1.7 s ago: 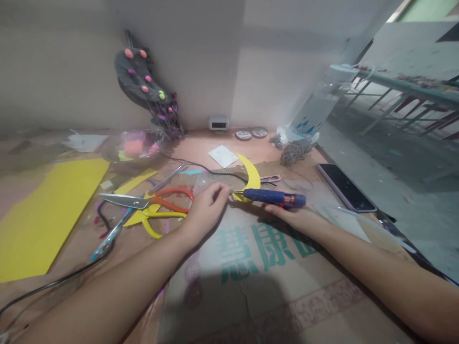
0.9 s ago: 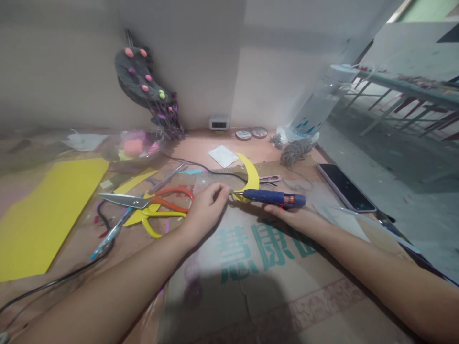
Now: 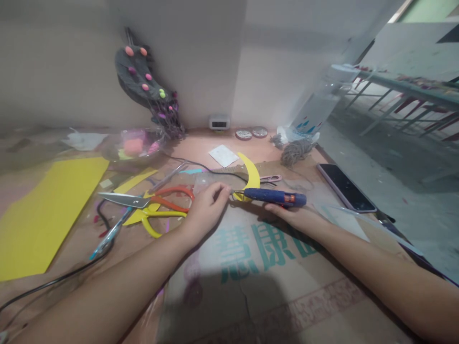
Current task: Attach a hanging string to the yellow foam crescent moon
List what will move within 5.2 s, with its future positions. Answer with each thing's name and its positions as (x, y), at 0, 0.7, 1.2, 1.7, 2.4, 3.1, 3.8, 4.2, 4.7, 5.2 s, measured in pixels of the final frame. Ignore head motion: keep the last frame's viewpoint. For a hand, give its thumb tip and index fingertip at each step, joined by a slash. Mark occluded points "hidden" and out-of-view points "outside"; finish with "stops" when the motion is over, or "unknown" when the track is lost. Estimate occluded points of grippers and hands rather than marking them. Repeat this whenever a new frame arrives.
blue hot glue gun: (275, 197) (298, 170) (285, 159) (252, 134) (239, 144) stops
yellow foam crescent moon: (253, 178) (255, 188) (264, 199) (256, 183) (251, 179) (261, 191) (261, 197) (266, 202) (267, 208) (265, 202)
gray yarn string: hidden (261, 191) hidden hidden hidden (242, 215) (242, 223) (242, 226) (252, 199) (259, 206)
left hand: (230, 188)/(229, 199) (231, 187)/(230, 198) (237, 195)/(237, 204) (228, 185)/(230, 194) (227, 185)/(226, 196) (235, 192)/(231, 202) (241, 198)/(235, 208) (242, 202)/(237, 211) (242, 204)/(240, 212) (241, 200)/(236, 209)
right hand: (262, 206)/(258, 199) (286, 177)/(281, 186) (275, 166)/(272, 166) (245, 140)/(249, 144) (269, 166)/(261, 165) (260, 238)/(251, 234) (255, 245)/(250, 242) (253, 254)/(246, 247) (265, 191)/(260, 192) (279, 196)/(270, 189)

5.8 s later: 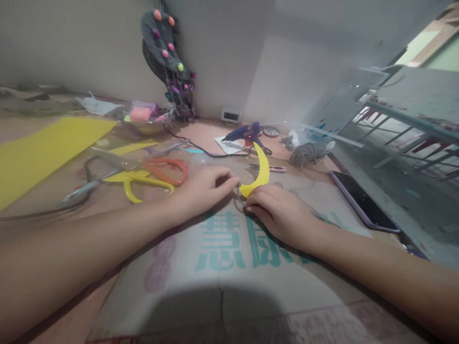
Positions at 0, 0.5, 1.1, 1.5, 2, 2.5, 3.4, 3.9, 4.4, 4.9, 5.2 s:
yellow foam crescent moon: (262, 178) (255, 204) (257, 200) (256, 199) (256, 200) (253, 197) (257, 181) (253, 201) (255, 202) stops
gray yarn string: (238, 204) (248, 197) (248, 194) (249, 194) (249, 194) (250, 193) (248, 196) stops
left hand: (239, 179)/(230, 192) (242, 191)/(238, 200) (243, 186)/(247, 183) (244, 201)/(247, 189) (245, 197)/(250, 184) (244, 193)/(245, 191) (244, 196)/(243, 194) (245, 201)/(241, 198) (247, 202)/(242, 199) (248, 199)/(246, 197) (247, 193)/(239, 203)
right hand: (249, 204)/(247, 209) (263, 196)/(255, 197) (259, 189)/(256, 191) (258, 189)/(254, 191) (258, 191)/(254, 193) (258, 193)/(255, 194) (255, 199)/(256, 201) (252, 195)/(252, 195) stops

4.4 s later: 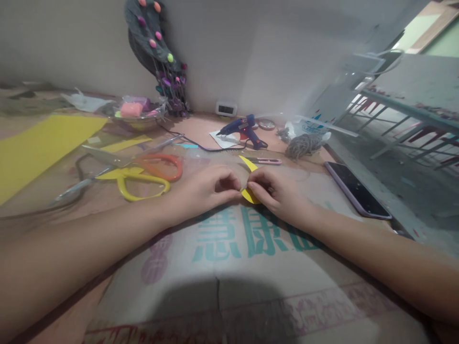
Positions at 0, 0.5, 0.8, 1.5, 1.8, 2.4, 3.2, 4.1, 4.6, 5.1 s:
right hand: (249, 186)/(247, 186) (248, 186)/(245, 187) (249, 187)/(245, 188) (249, 186)/(245, 187) (248, 187)/(244, 188) (248, 188)/(244, 188) (247, 189)/(243, 189) (249, 187)/(245, 186) (250, 187)/(246, 186) (259, 188)/(245, 180)

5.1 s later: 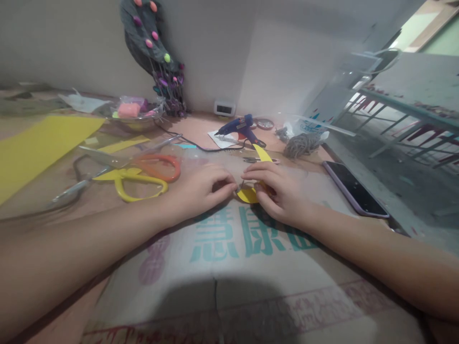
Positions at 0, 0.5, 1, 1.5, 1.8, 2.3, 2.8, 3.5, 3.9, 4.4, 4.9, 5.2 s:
yellow foam crescent moon: (250, 195) (250, 196) (258, 184) (249, 165) (256, 195) (265, 217) (256, 211) (254, 211) (254, 211) (251, 203) (245, 195) (245, 197)
gray yarn string: (242, 186) (243, 188) (257, 183) (250, 168) (254, 176) (253, 189) (243, 191) (239, 194) (239, 194) (239, 186) (239, 181) (240, 182)
left hand: (236, 188)/(230, 194) (237, 189)/(233, 194) (232, 178)/(228, 186) (218, 162)/(218, 173) (227, 177)/(222, 188) (232, 189)/(226, 200) (236, 193)/(231, 199) (236, 191)/(231, 197) (237, 194)/(231, 200) (234, 184)/(232, 190) (231, 178)/(237, 179) (235, 182)/(233, 186)
right hand: (257, 188)/(242, 180) (249, 186)/(237, 182) (262, 168)/(260, 154) (256, 187)/(251, 159) (283, 153)/(275, 134) (276, 159)/(266, 149) (247, 193)/(239, 189) (245, 192)/(241, 197) (244, 191)/(241, 196) (249, 192)/(240, 183) (247, 192)/(247, 194) (247, 193)/(247, 196)

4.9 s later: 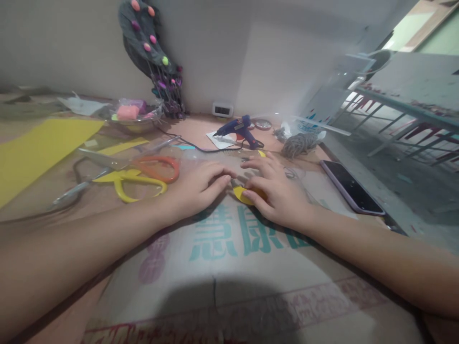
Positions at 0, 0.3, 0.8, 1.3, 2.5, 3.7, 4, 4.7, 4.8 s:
left hand: (229, 178)/(235, 179) (232, 182)/(231, 186) (230, 184)/(236, 179) (231, 182)/(237, 179) (236, 188)/(230, 193) (231, 181)/(235, 182) (233, 184)/(238, 182) (232, 183)/(235, 185) (233, 181)/(234, 183)

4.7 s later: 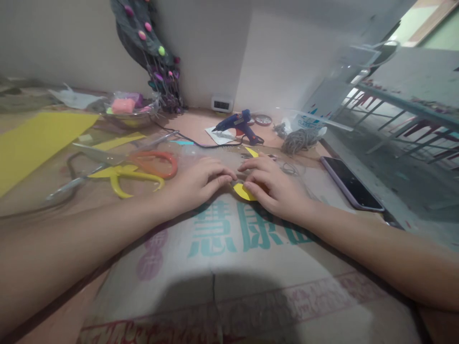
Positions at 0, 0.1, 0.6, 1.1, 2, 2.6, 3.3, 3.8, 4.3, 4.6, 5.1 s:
yellow foam crescent moon: (244, 192) (244, 192) (243, 193) (242, 195) (243, 194) (243, 195) (262, 205) (261, 204) (262, 205) (262, 204) (250, 206)
small pink thread snips: (248, 155) (248, 155) (248, 155) (248, 155) (248, 155) (248, 155) (248, 155) (260, 154) (284, 131) (315, 115) (249, 183)
gray yarn string: (239, 178) (239, 178) (238, 179) (238, 179) (238, 179) (238, 180) (256, 186) (249, 181) (251, 182) (251, 182) (236, 186)
left hand: (232, 178)/(234, 181) (232, 176)/(234, 179) (233, 176)/(224, 190) (235, 183)/(226, 193) (234, 179)/(223, 193) (233, 179)/(225, 191) (233, 183)/(224, 194) (233, 184)/(226, 195) (233, 184)/(225, 195) (233, 183)/(225, 193) (230, 178)/(225, 189)
right hand: (247, 183)/(247, 191) (247, 183)/(247, 191) (246, 186)/(246, 192) (246, 187)/(246, 194) (245, 187)/(247, 193) (246, 187)/(246, 194) (266, 152)/(256, 143) (268, 155)/(258, 151) (281, 133)/(278, 133) (308, 121)/(296, 120) (251, 183)/(241, 177)

